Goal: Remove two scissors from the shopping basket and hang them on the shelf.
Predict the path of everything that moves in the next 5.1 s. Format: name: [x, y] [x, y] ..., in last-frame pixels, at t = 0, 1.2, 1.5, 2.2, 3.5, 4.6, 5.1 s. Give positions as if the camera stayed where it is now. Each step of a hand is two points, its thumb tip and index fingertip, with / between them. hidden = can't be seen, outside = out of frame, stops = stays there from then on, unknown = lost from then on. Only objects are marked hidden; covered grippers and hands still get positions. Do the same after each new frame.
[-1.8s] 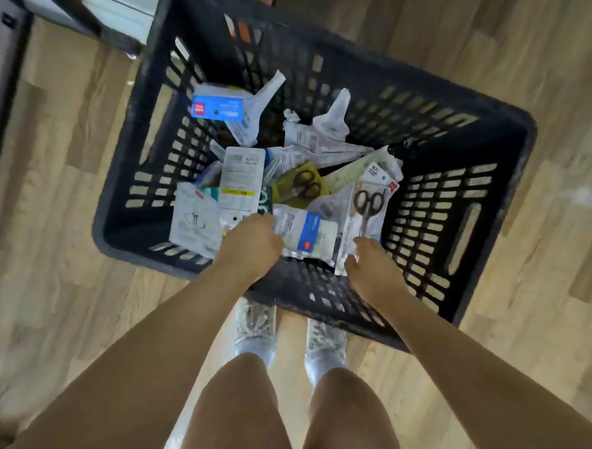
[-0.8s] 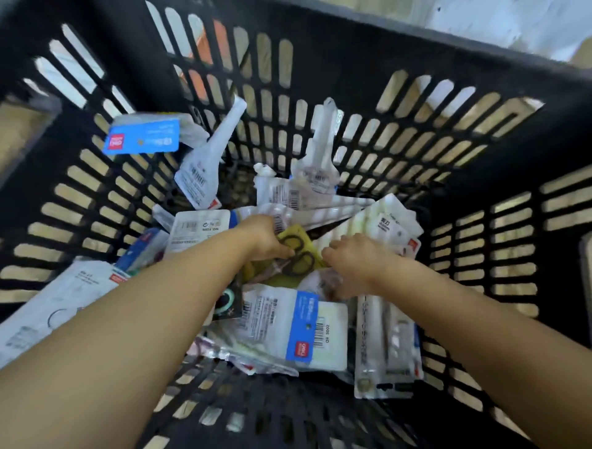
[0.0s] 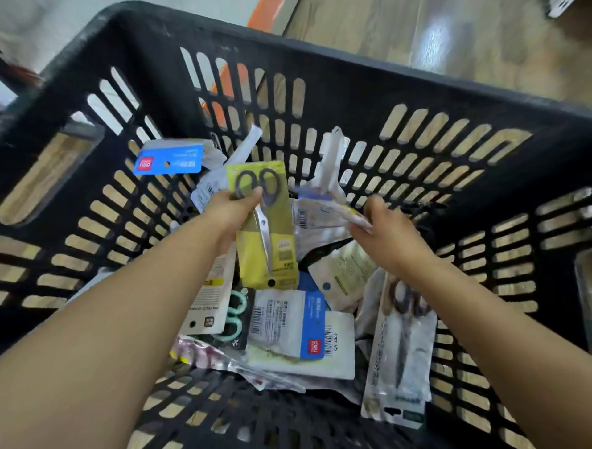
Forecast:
black scissors on yellow-green card: [264, 225] [263, 206] [257, 201] [276, 260] [227, 249] [193, 168] hidden
red scissors in clear pouch with blue header: [333, 208] [283, 264] [282, 258] [323, 214] [329, 204] [357, 199] hidden
left hand: [262, 185]/[257, 194] [259, 185]/[258, 194] [257, 189]/[251, 191] [288, 216]/[276, 184] [230, 242]/[233, 244] [205, 221]/[232, 195] unknown
right hand: [347, 216]/[365, 216] [303, 263]/[307, 249] [313, 254]/[313, 257] [350, 221]/[346, 226] [336, 218]/[337, 215] [347, 220]/[331, 222] unknown

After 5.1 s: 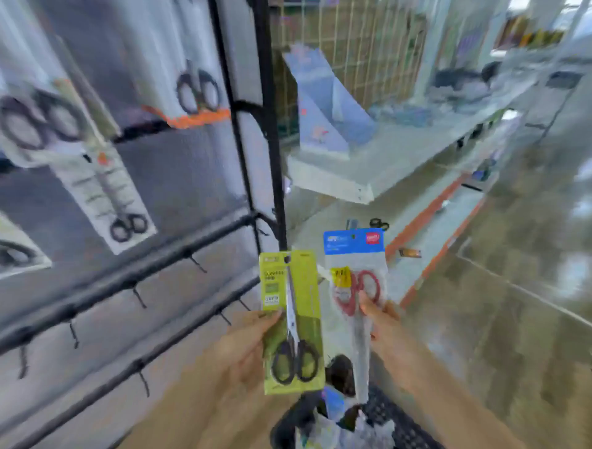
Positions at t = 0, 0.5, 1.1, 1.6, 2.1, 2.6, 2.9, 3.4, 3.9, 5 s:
black scissors on yellow-green card: [290, 322] outside outside outside outside outside outside outside outside hidden
red scissors in clear pouch with blue header: [356, 292] [79, 324] outside outside outside outside outside outside outside hidden
left hand: [285, 315]/[293, 320] outside outside outside unknown
right hand: [355, 296]/[346, 296] outside/[5, 343] outside outside outside outside outside outside outside unknown

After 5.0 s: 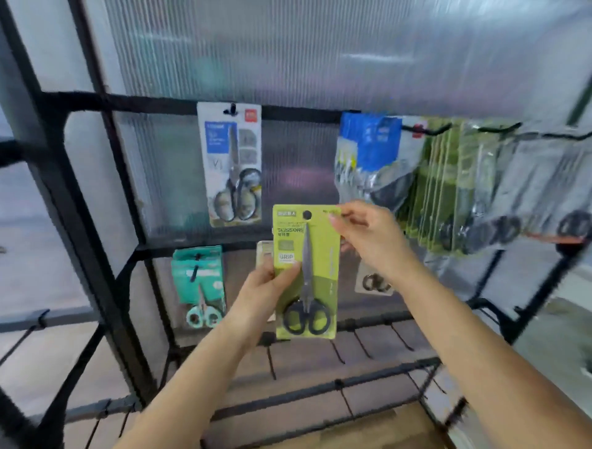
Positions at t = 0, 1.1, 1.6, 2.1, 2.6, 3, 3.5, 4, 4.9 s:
black scissors on yellow-green card: [306, 271] [528, 188] [493, 193] [499, 191] [515, 214] hidden hidden hidden hidden
left hand: [298, 265]/[309, 264] [470, 225]/[479, 242] [449, 222]/[446, 240] [464, 218]/[451, 238] outside outside outside outside outside
right hand: [327, 217]/[324, 221] [533, 113]/[535, 122] [501, 122]/[500, 134] [507, 137]/[507, 124] outside outside outside outside outside

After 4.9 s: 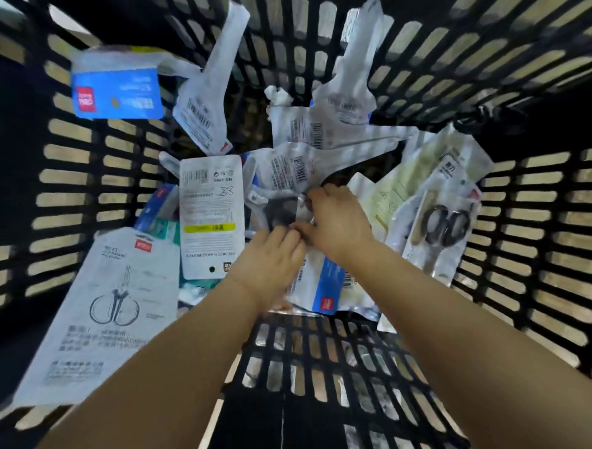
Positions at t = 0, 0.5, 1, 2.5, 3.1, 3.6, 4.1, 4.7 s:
red scissors in clear pouch with blue header: [305, 278] [304, 261] [305, 251] [271, 183] [274, 183] [267, 169] hidden hidden
black scissors in blue-and-white pouch: [282, 208] [300, 198] [348, 189] [369, 177] [363, 180] [362, 162] hidden hidden
left hand: [286, 309]/[283, 242] [312, 276]/[306, 204] [273, 295]/[275, 210] [274, 191]/[278, 193] [274, 192]/[278, 196] [269, 170]/[276, 167] unknown
right hand: [292, 218]/[311, 192] [306, 214]/[326, 207] [351, 208]/[362, 205] [372, 194]/[355, 180] [341, 168]/[347, 197] [336, 165]/[340, 172] unknown

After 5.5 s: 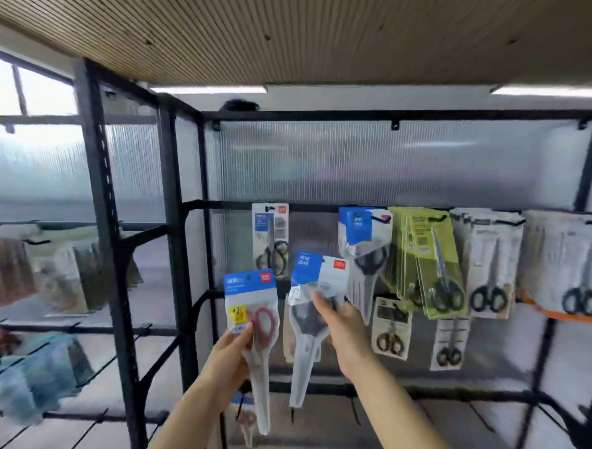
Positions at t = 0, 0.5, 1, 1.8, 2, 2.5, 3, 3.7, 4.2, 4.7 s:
red scissors in clear pouch with blue header: [254, 329] [326, 301] [316, 298] [299, 303] [289, 309] [269, 339] [231, 430] outside [238, 445] [241, 423]
black scissors in blue-and-white pouch: [312, 313] [388, 279] [378, 273] [368, 260] [367, 259] [381, 261] [381, 261] hidden hidden hidden
left hand: [255, 325]/[265, 327] [325, 301]/[335, 299] [315, 295]/[324, 294] [299, 302]/[307, 302] [288, 306]/[298, 304] [267, 338]/[277, 338] [228, 432]/[239, 430] outside [232, 448]/outside [238, 427]/[239, 437]
right hand: [310, 295]/[307, 294] [387, 256]/[388, 247] [393, 224]/[385, 232] [383, 223]/[380, 233] [381, 227]/[387, 227] [299, 285]/[313, 265] [246, 385]/[248, 389] [247, 421]/[247, 422] [251, 414]/[253, 416] [252, 397]/[256, 397]

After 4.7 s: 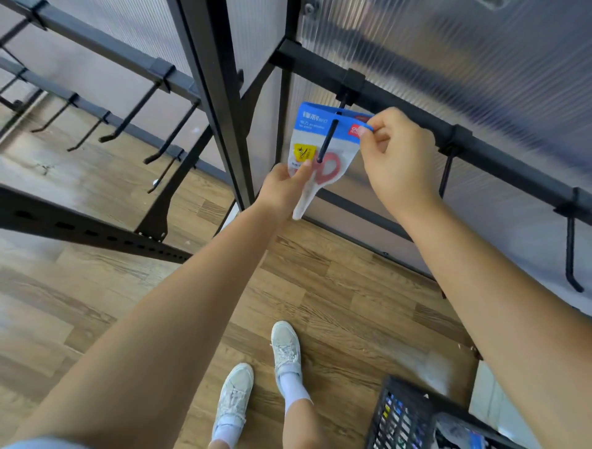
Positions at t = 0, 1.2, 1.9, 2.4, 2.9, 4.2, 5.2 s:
left hand: [310, 159]/[307, 170] outside outside outside outside outside outside/[449, 447]
right hand: [362, 125]/[366, 126] outside outside outside outside outside outside

